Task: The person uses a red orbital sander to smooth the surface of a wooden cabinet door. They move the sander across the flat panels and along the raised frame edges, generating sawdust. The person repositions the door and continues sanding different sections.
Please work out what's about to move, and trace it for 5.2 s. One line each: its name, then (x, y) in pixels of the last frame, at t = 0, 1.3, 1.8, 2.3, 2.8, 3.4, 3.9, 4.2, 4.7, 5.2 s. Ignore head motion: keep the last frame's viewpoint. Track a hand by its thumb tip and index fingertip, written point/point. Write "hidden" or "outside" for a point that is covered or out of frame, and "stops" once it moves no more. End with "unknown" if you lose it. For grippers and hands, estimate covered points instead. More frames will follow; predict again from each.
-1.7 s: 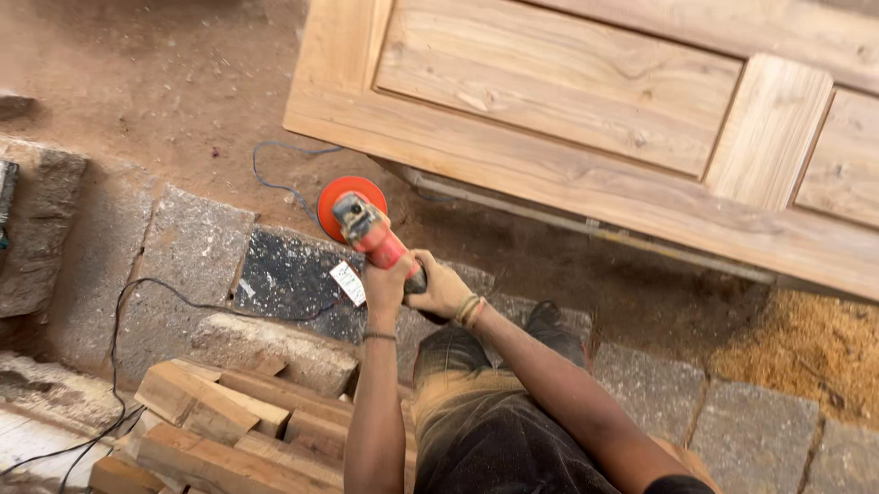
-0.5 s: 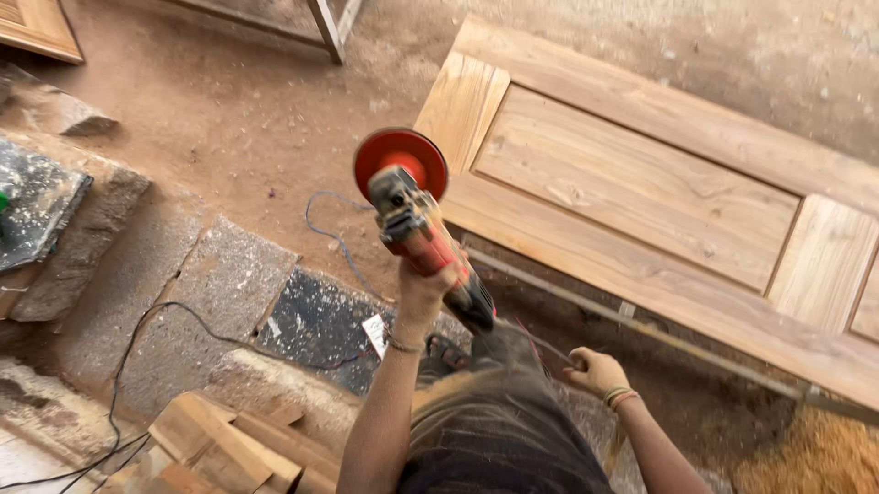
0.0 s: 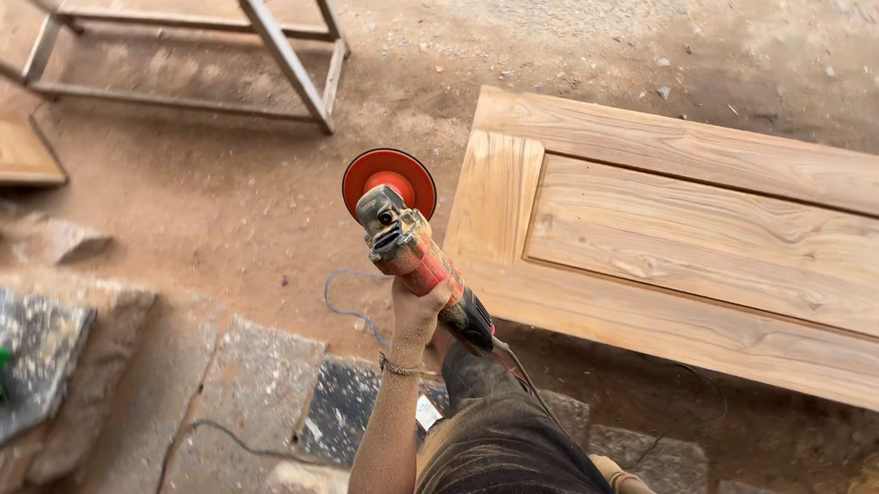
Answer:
red disc sander: (408, 250) (440, 115) (467, 191) (501, 161) (503, 148) (487, 214) (467, 266) (477, 253) (508, 124) (494, 181)
left hand: (448, 278)/(431, 250) (415, 138)/(438, 123) (424, 206)/(447, 190) (471, 180)/(475, 170) (479, 164)/(480, 162) (457, 228)/(464, 218) (431, 277)/(443, 268) (439, 262)/(455, 252) (483, 135)/(488, 133) (464, 193)/(470, 188)
right hand: (564, 449)/(577, 448) (332, 289)/(353, 306) (376, 195)/(429, 229) (428, 154)/(471, 188) (437, 149)/(482, 178) (417, 208)/(458, 243) (402, 241)/(434, 273) (413, 227)/(438, 258) (443, 119)/(481, 155) (427, 173)/(466, 211)

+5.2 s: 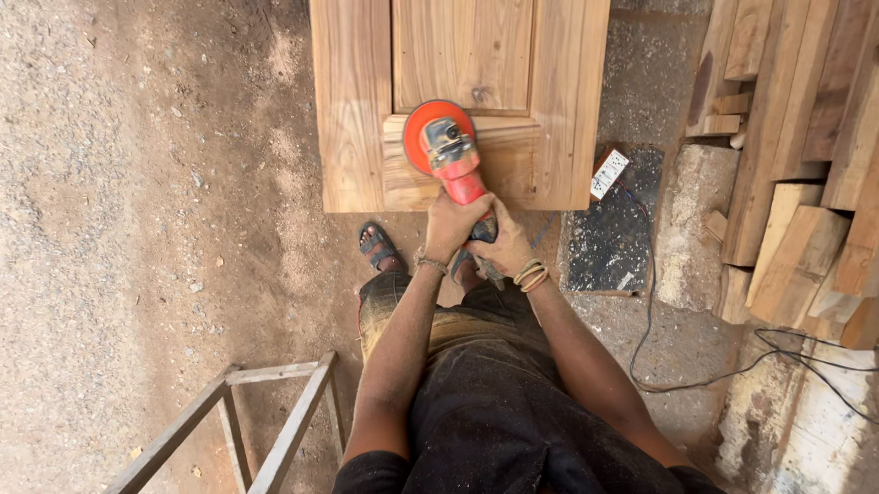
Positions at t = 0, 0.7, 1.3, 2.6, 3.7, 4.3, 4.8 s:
red disc sander: (455, 165) (529, 193) (407, 191) (557, 197) (470, 202) (566, 219) (457, 215)
left hand: (489, 198)/(464, 192) (556, 234)/(517, 217) (444, 219)/(425, 218) (581, 240)/(540, 222) (503, 238)/(476, 227) (590, 259)/(549, 241) (487, 255)/(460, 246)
right hand: (466, 244)/(492, 190) (521, 272)/(547, 231) (433, 268)/(450, 212) (539, 270)/(564, 236) (478, 281)/(495, 239) (551, 292)/(576, 259) (458, 297)/(475, 265)

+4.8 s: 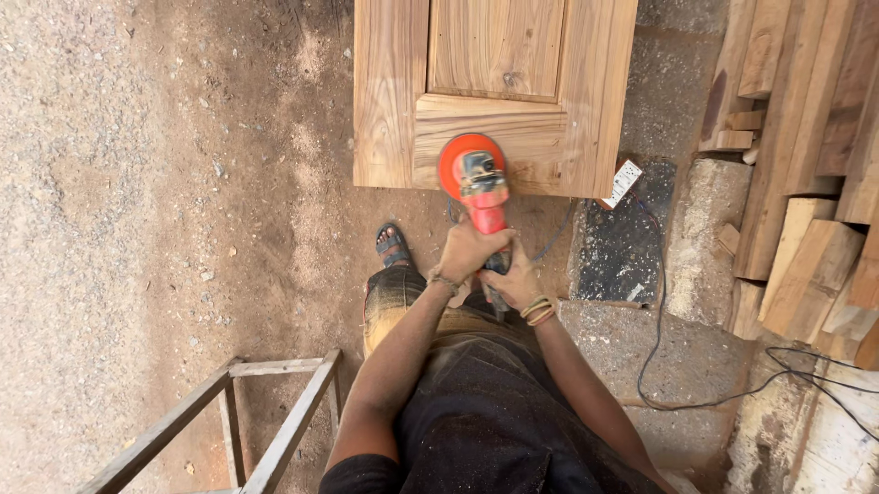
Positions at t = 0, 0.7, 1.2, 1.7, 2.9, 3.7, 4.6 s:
red disc sander: (482, 195) (508, 200) (585, 225) (460, 214) (532, 227) (596, 223) (410, 201)
left hand: (510, 233)/(482, 227) (539, 237)/(509, 226) (605, 268)/(566, 250) (496, 244)/(472, 242) (565, 264)/(537, 256) (618, 265)/(578, 246) (451, 231)/(433, 234)
right hand: (479, 274)/(496, 247) (513, 278)/(533, 238) (566, 297)/(589, 268) (477, 290)/(486, 253) (535, 301)/(556, 262) (575, 291)/(597, 265) (430, 274)/(451, 233)

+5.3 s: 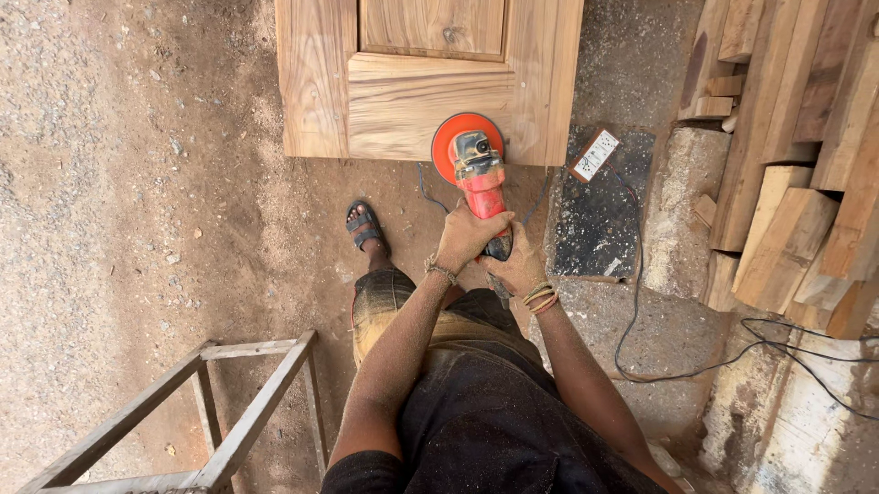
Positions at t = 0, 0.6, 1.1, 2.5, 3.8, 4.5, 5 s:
red disc sander: (479, 178) (510, 197) (389, 195) (498, 188) (560, 71) (547, 184) (376, 170)
left hand: (508, 217)/(481, 209) (533, 240)/(495, 226) (431, 220)/(414, 217) (527, 225)/(494, 209) (596, 100)/(554, 101) (580, 218)/(536, 209) (411, 193)/(387, 193)
right hand: (477, 261)/(505, 223) (495, 275)/(521, 242) (418, 271)/(436, 225) (489, 265)/(516, 224) (559, 154)/(577, 123) (541, 259)/(564, 227) (403, 248)/(420, 203)

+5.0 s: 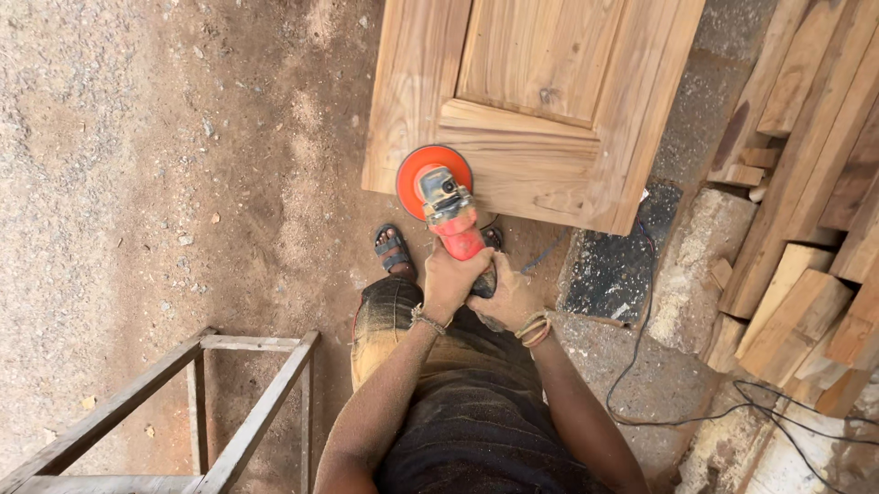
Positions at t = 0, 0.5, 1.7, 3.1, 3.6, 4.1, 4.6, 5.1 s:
red disc sander: (450, 217) (452, 70) (690, 252) (720, 238) (650, 227) (607, 334) (631, 320) (789, 161)
left hand: (488, 250)/(457, 240) (490, 104)/(456, 97) (710, 315)/(676, 267) (714, 307)/(709, 281) (682, 260)/(642, 225) (658, 337)/(623, 323) (677, 302)/(644, 299) (819, 134)/(778, 145)
right hand: (464, 298)/(486, 254) (466, 161)/(487, 124) (650, 347)/(684, 298) (637, 338)/(724, 290) (677, 331)/(708, 243) (669, 388)/(666, 323) (717, 349)/(674, 282) outside

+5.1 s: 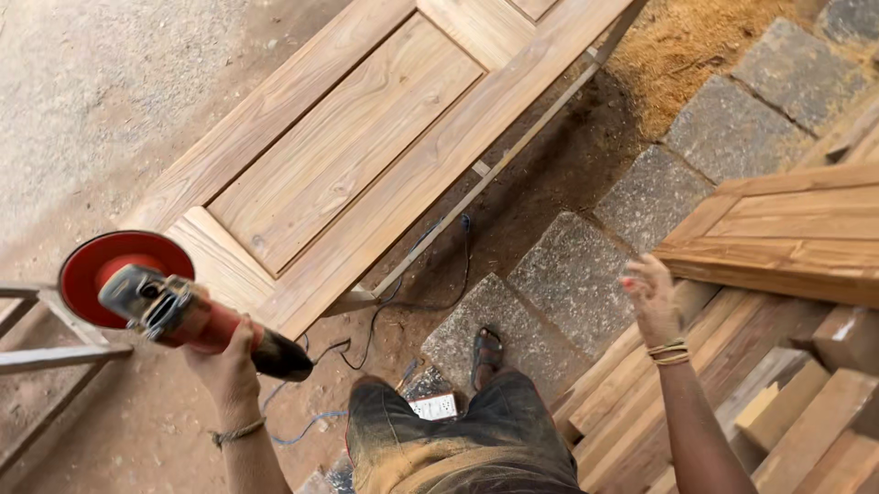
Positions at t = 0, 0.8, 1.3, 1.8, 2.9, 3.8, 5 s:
red disc sander: (179, 313) (337, 283) (310, 283) (259, 334) (358, 235) (298, 314) (484, 150)
left hand: (242, 320)/(210, 309) (378, 301)/(355, 304) (339, 288)/(331, 295) (289, 322)/(293, 330) (391, 227)/(383, 246) (326, 305)/(318, 317) (515, 152)/(504, 158)
right hand: (619, 282)/(625, 263) (393, 346)/(378, 291) (363, 330)/(350, 282) (316, 353)/(294, 315) (411, 264)/(396, 228) (353, 339)/(339, 303) (545, 178)/(523, 156)

